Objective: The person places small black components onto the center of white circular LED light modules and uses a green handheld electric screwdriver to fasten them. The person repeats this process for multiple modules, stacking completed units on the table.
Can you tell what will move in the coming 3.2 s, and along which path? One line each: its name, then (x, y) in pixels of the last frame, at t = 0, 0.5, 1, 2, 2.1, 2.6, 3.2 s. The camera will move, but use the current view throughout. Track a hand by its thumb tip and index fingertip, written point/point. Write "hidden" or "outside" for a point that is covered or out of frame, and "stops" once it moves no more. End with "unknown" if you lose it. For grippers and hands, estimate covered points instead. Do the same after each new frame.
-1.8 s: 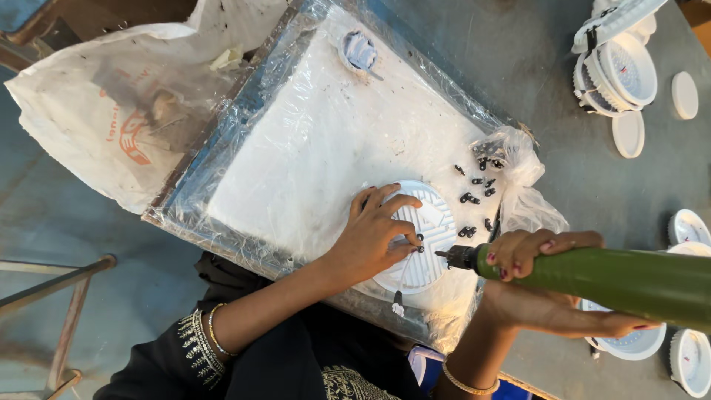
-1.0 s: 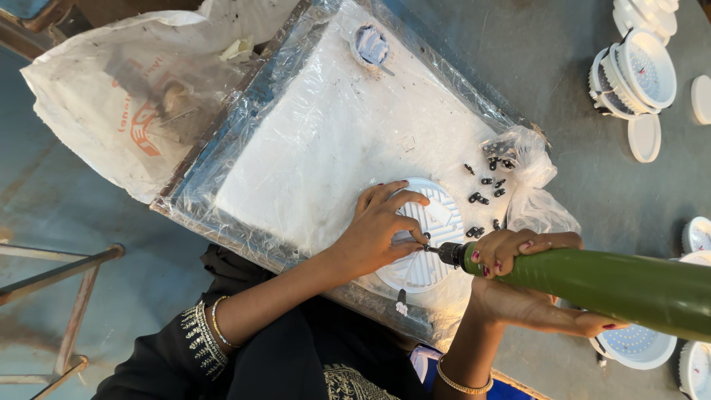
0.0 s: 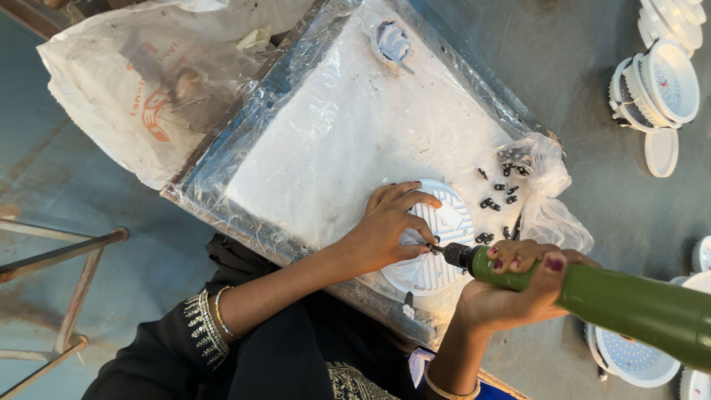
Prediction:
green electric screwdriver: (594, 294) (576, 285) (622, 316) (618, 319) (624, 321) (633, 315) (614, 305)
left hand: (426, 256)/(426, 251) (414, 212)/(439, 186) (411, 217)/(437, 182) stops
right hand: (558, 261)/(556, 258) (532, 247)/(548, 253) (554, 257)/(570, 264) (537, 259)/(558, 269) (538, 261)/(555, 268) (540, 253)/(565, 254) (534, 250)/(557, 256)

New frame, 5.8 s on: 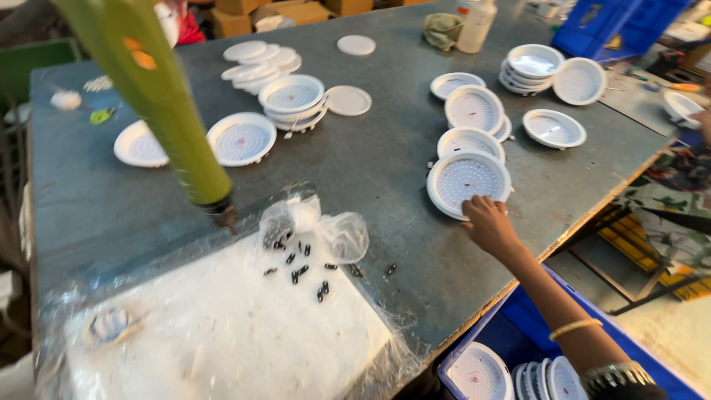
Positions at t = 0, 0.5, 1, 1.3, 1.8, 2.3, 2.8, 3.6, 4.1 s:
white round LED module: (469, 184) (475, 178) (414, 204) (305, 325) (301, 313) (288, 347) (295, 361) stops
left hand: (138, 381)/(126, 367) outside (247, 364)/(233, 337) (266, 361)/(238, 329) (258, 369)/(242, 342) (281, 359)/(252, 333) (266, 363)/(271, 331) outside/(298, 363) (297, 399)/(304, 375)
right hand: (462, 227)/(466, 212) (477, 206)/(474, 197) (481, 201)/(476, 199) (347, 283)/(338, 282) (353, 316)/(340, 300) (325, 333)/(317, 340) (312, 340)/(306, 322) (326, 394)/(302, 376) (330, 271)/(316, 263)

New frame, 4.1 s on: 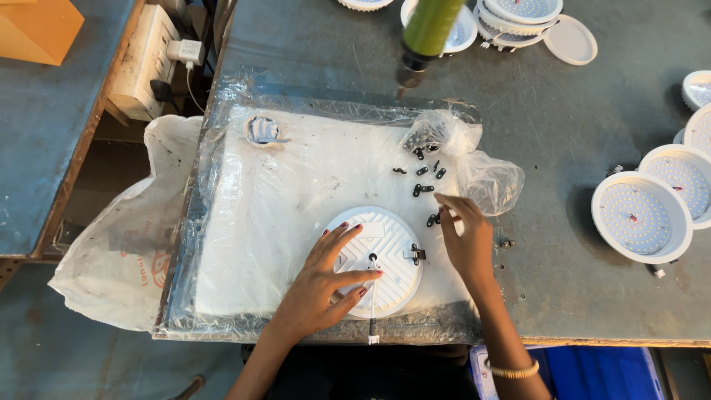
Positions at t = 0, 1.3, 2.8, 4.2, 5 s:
green electric screwdriver: (427, 36) (427, 36) (427, 36) (478, 233) (474, 239)
left hand: (363, 292)/(378, 278) (363, 295)/(376, 287) (371, 272)/(371, 266) (377, 273)/(375, 266) (378, 273)/(377, 267)
right hand: (445, 210)/(437, 194) (389, 271)/(379, 264) (389, 280)/(386, 271) (515, 272)/(457, 221) (550, 284)/(463, 235)

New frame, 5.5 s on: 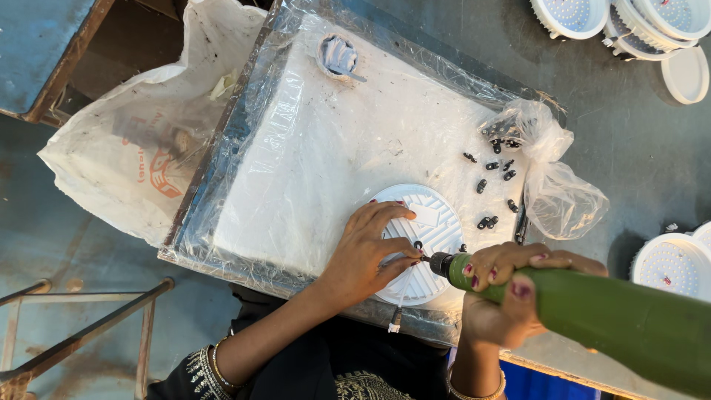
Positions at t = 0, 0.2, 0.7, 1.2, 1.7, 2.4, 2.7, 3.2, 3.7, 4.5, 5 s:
green electric screwdriver: (589, 311) (589, 312) (592, 301) (585, 290) (576, 298) (579, 275) (564, 280) (578, 281) (566, 286) (572, 296) (577, 287)
left hand: (414, 266)/(415, 257) (413, 266)/(414, 256) (409, 266)/(409, 258) (411, 265)/(407, 258) (411, 265)/(406, 260) (386, 232)/(407, 205) (387, 232)/(407, 205) (387, 232)/(408, 211) stops
right hand: (522, 277)/(536, 263) (504, 262)/(541, 265) (521, 256)/(557, 259) (518, 252)/(550, 253) (510, 258)/(580, 247) (504, 244)/(541, 238) (504, 249)/(552, 233) (617, 337)/(560, 246) (620, 353)/(546, 263) (610, 355)/(560, 260) (639, 369)/(545, 250)

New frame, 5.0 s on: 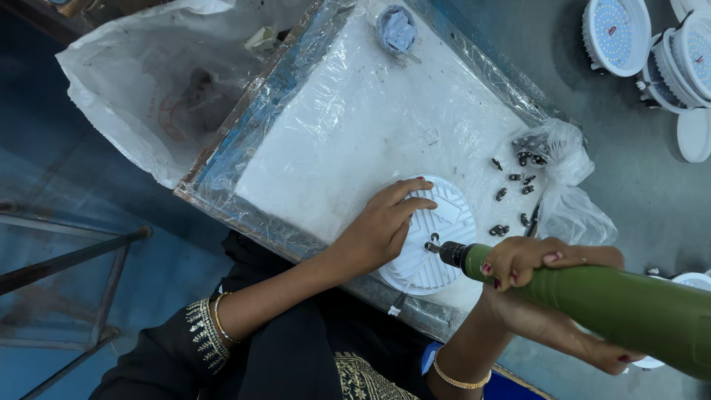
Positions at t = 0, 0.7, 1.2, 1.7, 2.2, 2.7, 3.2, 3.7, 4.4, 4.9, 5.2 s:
green electric screwdriver: (594, 298) (583, 293) (614, 296) (610, 297) (678, 266) outside stops
white round LED module: (427, 234) (427, 234) (427, 234) (427, 234) (422, 240) (462, 272) (504, 89) outside (586, 6) stops
white round LED module: (651, 359) (651, 359) (651, 359) (651, 359) (651, 359) (651, 359) (651, 359) (651, 359) (685, 336) (516, 262) (435, 241)
left hand: (407, 218)/(430, 205) (404, 218)/(431, 202) (404, 218)/(430, 206) (403, 220)/(430, 204) (393, 276)/(435, 274) (443, 244)/(468, 243) (377, 136)/(383, 80) (307, 110)/(310, 70) (299, 66)/(298, 25) (419, 224)/(436, 165) (398, 244)/(405, 182)
right hand: (641, 383)/(563, 260) (625, 364)/(538, 261) (663, 369)/(572, 265) (639, 366)/(554, 263) outside/(643, 263) (524, 293)/(569, 223) (542, 80)/(520, 105) (554, 29)/(547, 24) (618, 319)/(630, 320) (559, 293)/(546, 271) (471, 233)/(461, 220)

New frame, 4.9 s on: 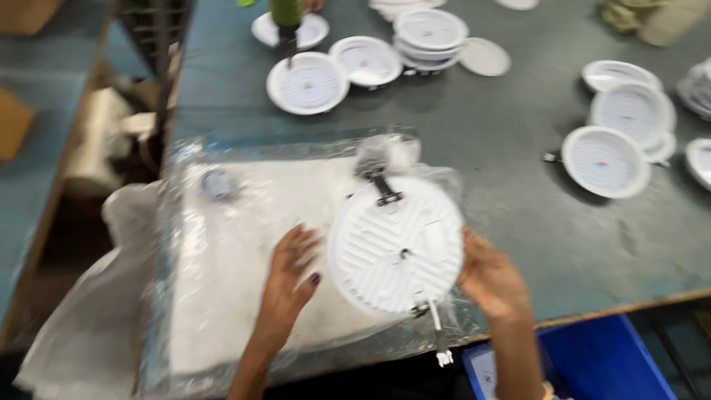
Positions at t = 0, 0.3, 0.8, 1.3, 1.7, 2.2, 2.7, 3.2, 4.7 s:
white round LED module: (397, 247) (349, 277) (345, 290) (348, 284) stops
small black cable clamp: hidden hidden hidden hidden hidden hidden (368, 250) (355, 285) (356, 285)
left hand: (316, 278)/(299, 232) (321, 302)/(301, 255) (341, 348)/(330, 257) (353, 336)/(339, 264) (353, 334)/(357, 283) (351, 333)/(360, 297) (352, 332)/(358, 303) (350, 329)/(358, 300) (357, 293)/(351, 284)
right hand: (466, 235)/(448, 228) (395, 243)/(382, 240) (346, 237)/(341, 235) (374, 290)/(376, 285) (361, 318)/(362, 310) (393, 208)/(386, 201) (376, 257)/(370, 248) (370, 287)/(360, 281) (372, 285)/(366, 284)

